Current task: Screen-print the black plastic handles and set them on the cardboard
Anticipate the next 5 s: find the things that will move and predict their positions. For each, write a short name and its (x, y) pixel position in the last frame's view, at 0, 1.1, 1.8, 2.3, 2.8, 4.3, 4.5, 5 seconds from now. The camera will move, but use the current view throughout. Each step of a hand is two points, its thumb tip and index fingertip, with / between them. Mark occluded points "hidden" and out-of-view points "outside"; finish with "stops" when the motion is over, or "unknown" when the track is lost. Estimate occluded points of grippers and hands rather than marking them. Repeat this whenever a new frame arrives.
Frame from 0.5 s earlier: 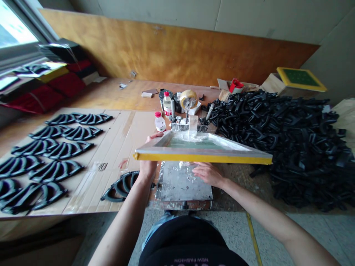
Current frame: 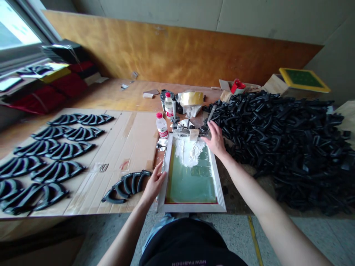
screen-printing frame with yellow edge: (191, 174) (192, 175) (204, 134) stops
small squeegee: (194, 135) (192, 134) (193, 123) stops
bunch of black plastic handles: (123, 188) (123, 188) (123, 188) (114, 191) (107, 177) (103, 171) (104, 171) (107, 149)
left hand: (166, 171)/(163, 163) (163, 167)/(164, 162) (177, 168)/(181, 168) (106, 210)/(116, 216) (100, 190)/(104, 197) (119, 183)/(117, 175) (119, 181)/(118, 175) (122, 160)/(117, 155)
right hand: (204, 137)/(206, 126) (192, 137)/(190, 127) (191, 164)/(190, 162) (133, 194)/(133, 190) (122, 185)/(123, 178) (117, 181)/(118, 178) (117, 182)/(117, 180) (139, 153)/(136, 151)

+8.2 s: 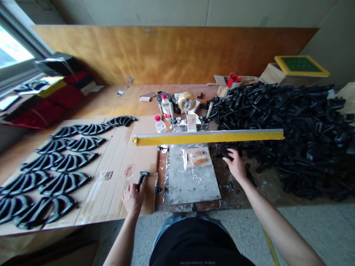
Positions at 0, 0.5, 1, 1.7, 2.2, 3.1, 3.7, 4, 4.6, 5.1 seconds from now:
screen-printing frame with yellow edge: (200, 136) (200, 136) (196, 173) (195, 171) (195, 174) (194, 136) (194, 136) (196, 142) (194, 172) (194, 172)
small squeegee: (192, 123) (192, 123) (192, 123) (196, 156) (192, 132) (191, 123) (191, 123) (191, 123) (193, 141) (193, 160)
black plastic handle: (226, 154) (191, 156) hidden hidden hidden hidden hidden (135, 184) stops
black plastic handle: hidden hidden hidden hidden hidden (241, 148) (195, 156) (191, 156) hidden hidden
left hand: (143, 185)/(140, 188) (145, 162)/(144, 159) (164, 162)/(168, 161) (171, 171)/(170, 166) (166, 166)/(167, 161) unknown
right hand: (226, 157)/(228, 153) (190, 163)/(188, 155) unknown

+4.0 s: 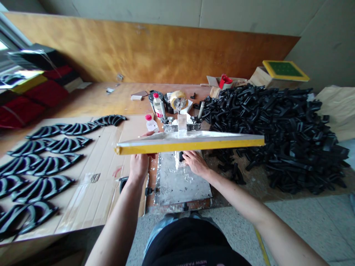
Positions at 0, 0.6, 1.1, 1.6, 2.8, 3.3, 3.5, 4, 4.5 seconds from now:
screen-printing frame with yellow edge: (186, 141) (186, 172) (186, 171) (189, 161) (181, 137) (187, 134) (187, 135) (186, 171) (186, 170)
small squeegee: (183, 123) (185, 141) (184, 159) (183, 123) (183, 123) (183, 123) (183, 123) (183, 123) (187, 153)
black plastic handle: (183, 156) hidden hidden hidden (115, 191) stops
black plastic handle: hidden hidden hidden hidden (223, 148) (182, 156) (181, 159) hidden hidden
left hand: (146, 139)/(155, 137) (163, 173)/(160, 166) (161, 172)/(159, 167) (146, 154)/(155, 153) unknown
right hand: (187, 160)/(184, 157) (182, 145)/(181, 143) (188, 159)/(183, 161) (204, 124)/(203, 118) (220, 150)/(222, 148) (179, 153)/(182, 147) (180, 164)/(177, 154) (192, 136)/(193, 125) (188, 158)/(187, 160)

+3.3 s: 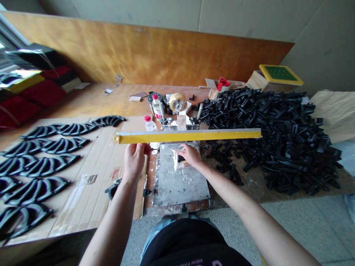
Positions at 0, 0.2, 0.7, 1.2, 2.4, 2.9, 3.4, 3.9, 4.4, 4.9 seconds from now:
screen-printing frame with yellow edge: (186, 135) (186, 136) (184, 173) (184, 171) (185, 136) (185, 136) (185, 136) (184, 173) stops
small squeegee: (182, 123) (182, 123) (182, 123) (186, 154) (181, 123) (181, 123) (181, 123) (181, 123) (185, 159) (181, 148)
black plastic handle: (181, 157) (179, 160) hidden hidden (172, 162) (138, 181) (103, 200) stops
black plastic handle: hidden hidden hidden hidden hidden (216, 150) (183, 157) hidden hidden hidden
left hand: (143, 140)/(149, 146) (140, 136)/(151, 136) (160, 175)/(156, 167) (160, 175)/(158, 169) (171, 167)/(176, 169) unknown
right hand: (178, 154)/(180, 148) (178, 165)/(176, 155) (191, 137)/(191, 127) (186, 159)/(186, 161) (178, 170)/(178, 167) (221, 149)/(217, 146) (186, 160)/(182, 158) (205, 136)/(204, 129) (187, 159)/(185, 160) (181, 153)/(178, 149)

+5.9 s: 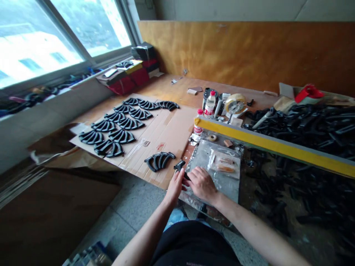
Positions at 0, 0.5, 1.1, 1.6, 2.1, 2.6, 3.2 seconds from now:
black plastic handle: (161, 160) (156, 159) (154, 158) (157, 156) (157, 154) (155, 151) (150, 147)
black plastic handle: (155, 161) (155, 161) (155, 161) (155, 161) (156, 159) (154, 154) (149, 152)
black plastic handle: (181, 168) (144, 168) (146, 169) (146, 165) (145, 164) (144, 162) (149, 160)
left hand: (184, 170)/(187, 179) (144, 167)/(144, 176) (145, 166)/(145, 176) (144, 164)/(144, 171) (151, 165)/(152, 162) (148, 164)/(150, 159) (146, 163)/(149, 160)
right hand: (187, 179)/(189, 179) (156, 163)/(158, 162) (156, 164)/(157, 163) (157, 168)/(155, 167) (158, 167)/(156, 163) (149, 161)/(148, 161) (149, 158)/(148, 160)

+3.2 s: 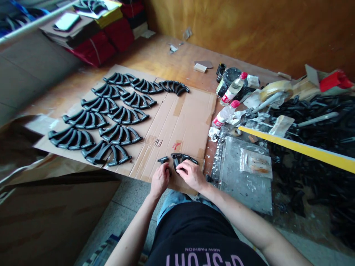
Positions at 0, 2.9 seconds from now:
black plastic handle: (184, 158) (196, 167)
black plastic handle: (176, 160) (227, 175)
black plastic handle: (164, 161) (250, 178)
left hand: (167, 170)/(169, 165) (275, 189)/(267, 186)
right hand: (179, 169)/(177, 170) (349, 149)/(343, 144)

